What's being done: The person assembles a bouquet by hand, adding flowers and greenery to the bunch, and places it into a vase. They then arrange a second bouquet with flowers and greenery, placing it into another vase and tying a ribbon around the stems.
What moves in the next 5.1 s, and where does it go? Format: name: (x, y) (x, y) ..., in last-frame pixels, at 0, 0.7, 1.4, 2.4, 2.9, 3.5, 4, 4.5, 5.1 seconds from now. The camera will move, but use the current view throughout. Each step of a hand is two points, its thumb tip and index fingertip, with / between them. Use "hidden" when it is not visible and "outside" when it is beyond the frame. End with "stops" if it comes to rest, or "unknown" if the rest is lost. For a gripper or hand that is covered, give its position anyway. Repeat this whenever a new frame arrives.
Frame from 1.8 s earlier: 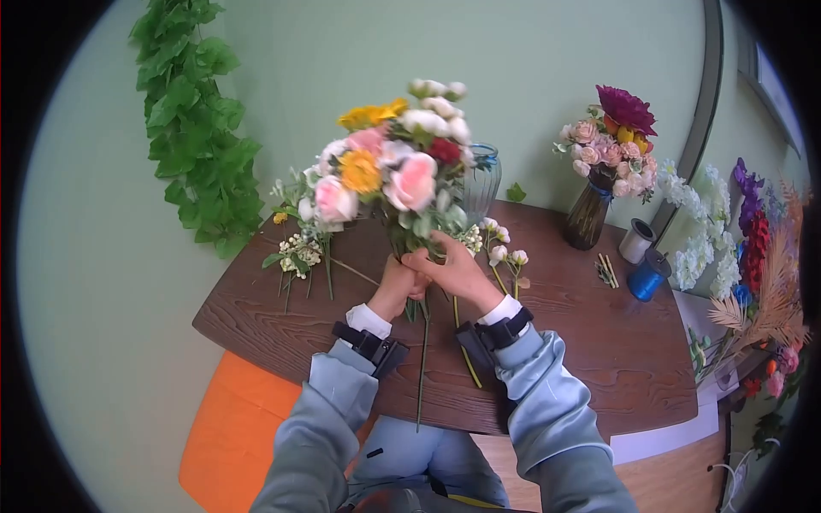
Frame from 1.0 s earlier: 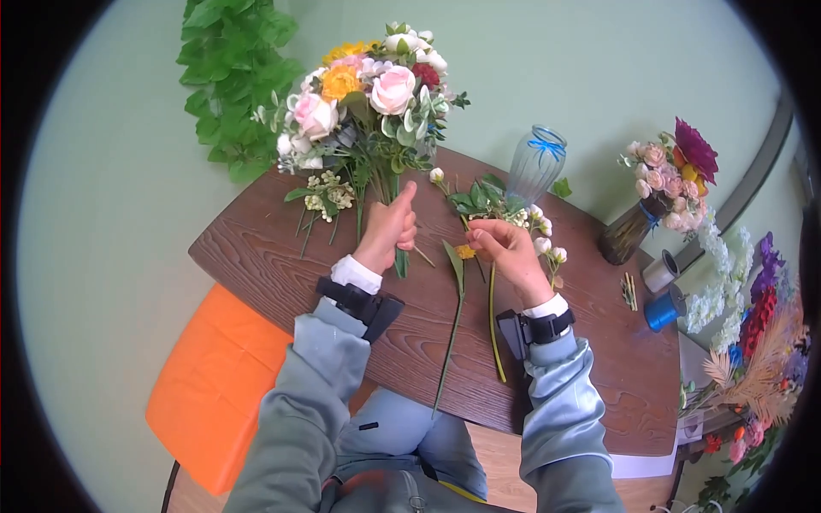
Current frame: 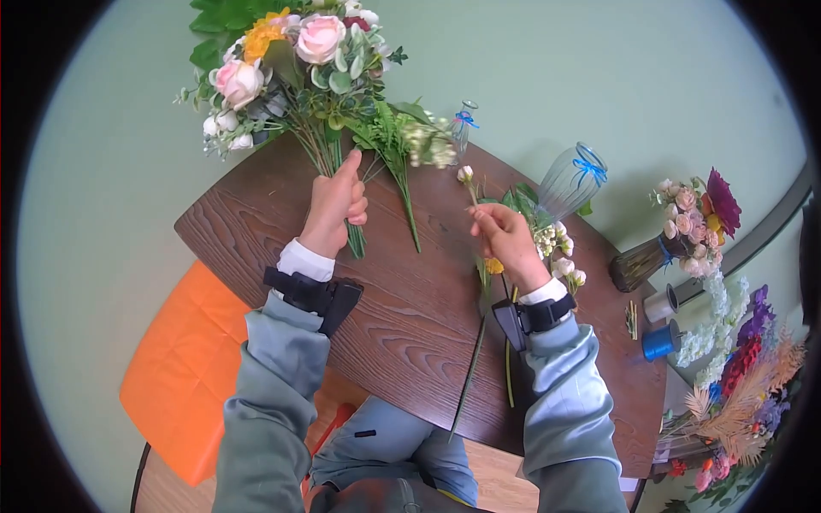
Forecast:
mixed bouquet with sunflower: (298, 80) (320, 93) (292, 92) (360, 93) (392, 101) (447, 140) (438, 136) (461, 142) (452, 174)
green fern bunch: (387, 139) (387, 139) (437, 102) (538, 80) (560, 74) (620, 133) (615, 129) (622, 135) (628, 139)
white berry sprig: (428, 140) (463, 175) (463, 175) (463, 175) (463, 175) hidden hidden hidden hidden
left hand: (358, 151)/(340, 187) (371, 167)/(353, 199) (354, 159)/(341, 193) (420, 170)/(404, 207) (438, 190)/(429, 207) (457, 222)/(451, 210) (449, 224)/(445, 207) (451, 228)/(454, 205) (415, 246)/(418, 222)
right hand: (478, 213)/(470, 215) (425, 219)/(430, 208) (432, 219)/(426, 213) (459, 234)/(458, 223) (459, 230)/(459, 222) (456, 238)/(455, 236) (456, 235)/(455, 237) (459, 238)/(469, 223) (481, 237)/(477, 214)

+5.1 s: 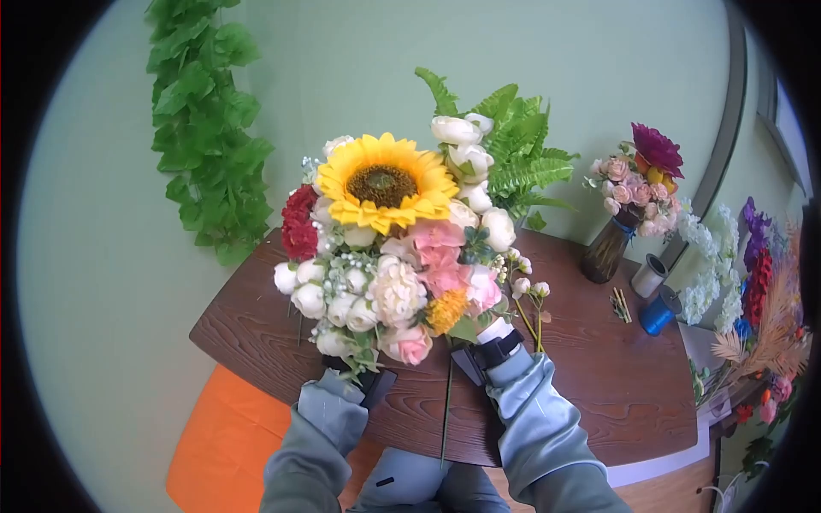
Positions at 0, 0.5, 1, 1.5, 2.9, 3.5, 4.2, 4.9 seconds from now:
mixed bouquet with sunflower: (391, 244) (390, 229) (394, 220) (410, 230) (427, 220) (432, 244) (438, 242) (423, 241)
green fern bunch: (513, 151) (513, 151) (514, 154) (523, 157) (460, 89) hidden hidden (486, 100)
left hand: (381, 312)/(376, 293) (382, 300)/(381, 280) (404, 295)/(403, 277) (412, 317)/(410, 297) (460, 310)/(459, 300) (426, 296)/(426, 291) (428, 284)/(429, 283) (417, 294)/(417, 297)

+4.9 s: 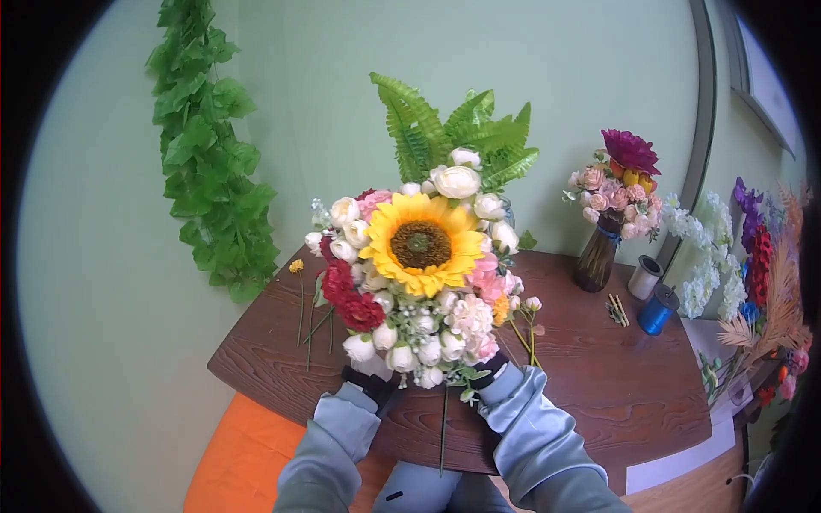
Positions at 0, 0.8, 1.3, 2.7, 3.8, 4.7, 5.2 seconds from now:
mixed bouquet with sunflower: (413, 269) (359, 231) (338, 231) hidden hidden hidden hidden
green fern bunch: (455, 135) (450, 148) (466, 148) (482, 148) (411, 129) (406, 134) (397, 135)
left hand: (412, 318)/(412, 321) (403, 296)/(400, 329) (385, 286)/(398, 313) unknown
right hand: (431, 320)/(425, 298) (405, 285)/(406, 280) (413, 285)/(414, 275) (451, 289)/(451, 265) (474, 298)/(469, 277) (457, 310)/(450, 297) (471, 310)/(453, 298)

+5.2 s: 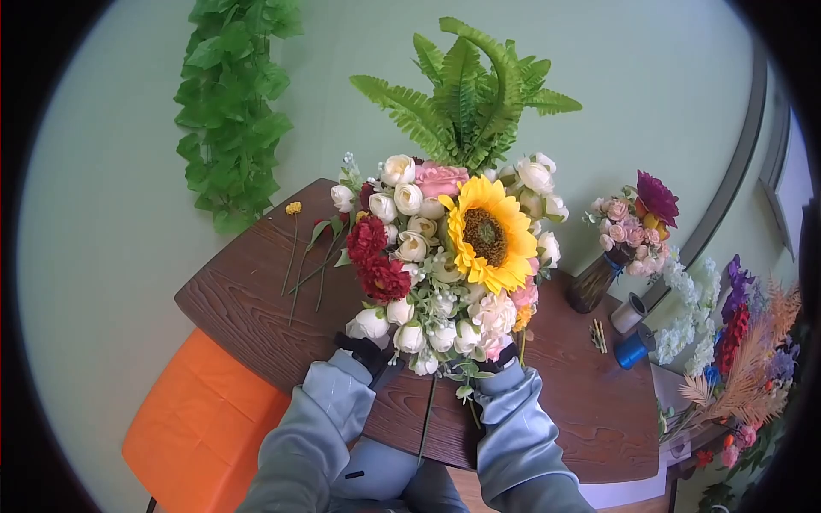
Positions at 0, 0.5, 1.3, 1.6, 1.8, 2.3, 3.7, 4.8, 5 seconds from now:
mixed bouquet with sunflower: hidden hidden (467, 242) (457, 249) (455, 248) (481, 280) (409, 177) (434, 270) (454, 302)
green fern bunch: (468, 105) (469, 103) (496, 115) (527, 126) (533, 127) (595, 199) (528, 132) (553, 126) (547, 125)
right hand: (489, 302)/(476, 285) (482, 306)/(462, 292) (481, 295)/(459, 267) (483, 314)/(469, 281) (479, 309)/(468, 276) (465, 329)/(460, 295) (435, 263)/(442, 254) (512, 300)/(506, 267) (514, 351)/(510, 317)

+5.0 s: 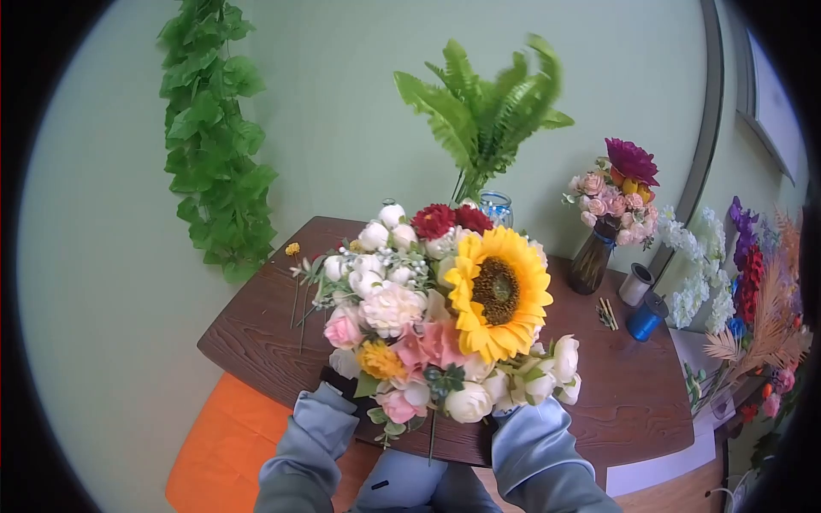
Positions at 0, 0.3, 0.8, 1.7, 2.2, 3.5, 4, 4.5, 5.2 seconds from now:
mixed bouquet with sunflower: (443, 308) (448, 313) (448, 298) (385, 277) (373, 267) (401, 277) (411, 260) (380, 244) (381, 248)
green fern bunch: (485, 122) (492, 119) (451, 129) (421, 124) (412, 121) (514, 164) (542, 175) (483, 147) (493, 166)
left hand: (369, 303)/(390, 295) (379, 306)/(397, 296) (387, 324)/(401, 310) (370, 341)/(387, 323) (370, 331)/(383, 312) (363, 328)/(365, 303) (400, 330)/(397, 300) (403, 316)/(399, 295) (425, 315)/(417, 310)
right hand: (500, 343)/(491, 312) (489, 334)/(481, 302) (477, 326)/(470, 293) (440, 311)/(432, 279) (425, 306)/(411, 276) (466, 303)/(456, 290) (457, 297)/(446, 280) (428, 291)/(412, 265) (474, 291)/(450, 270)

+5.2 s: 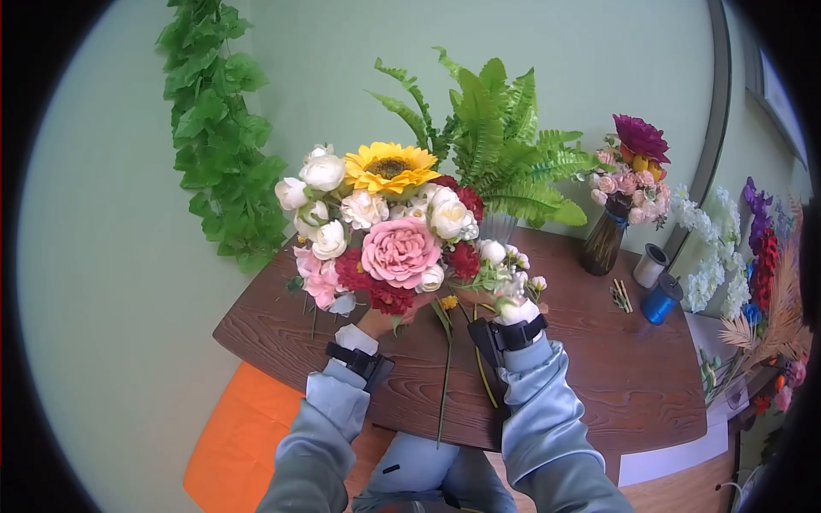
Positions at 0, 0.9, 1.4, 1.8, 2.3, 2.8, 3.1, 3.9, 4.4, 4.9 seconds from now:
mixed bouquet with sunflower: (387, 231) (365, 282) (406, 286) (386, 269) (402, 279) (420, 248) (429, 231) (471, 167) (473, 165) (459, 217)
green fern bunch: (494, 144) (479, 141) (468, 139) (467, 126) (482, 105) (512, 102) (491, 92) (517, 65) (502, 79) (449, 107)
left hand: (433, 296)/(425, 292) (409, 316)/(406, 297) (389, 331)/(388, 311) (423, 316)/(421, 296) (398, 334)/(397, 314) (418, 307)/(419, 287) (441, 287)/(440, 267) (487, 239)/(485, 219) (479, 242)/(484, 237) (468, 267)/(466, 256)
right hand: (479, 271)/(456, 250) (441, 282)/(428, 256) (504, 265)/(467, 250) (441, 256)/(439, 232) (460, 227)/(461, 202) (491, 214)/(479, 193) (474, 228)/(460, 213) (470, 229)/(472, 209) (457, 214)/(465, 199) (457, 235)/(457, 221)

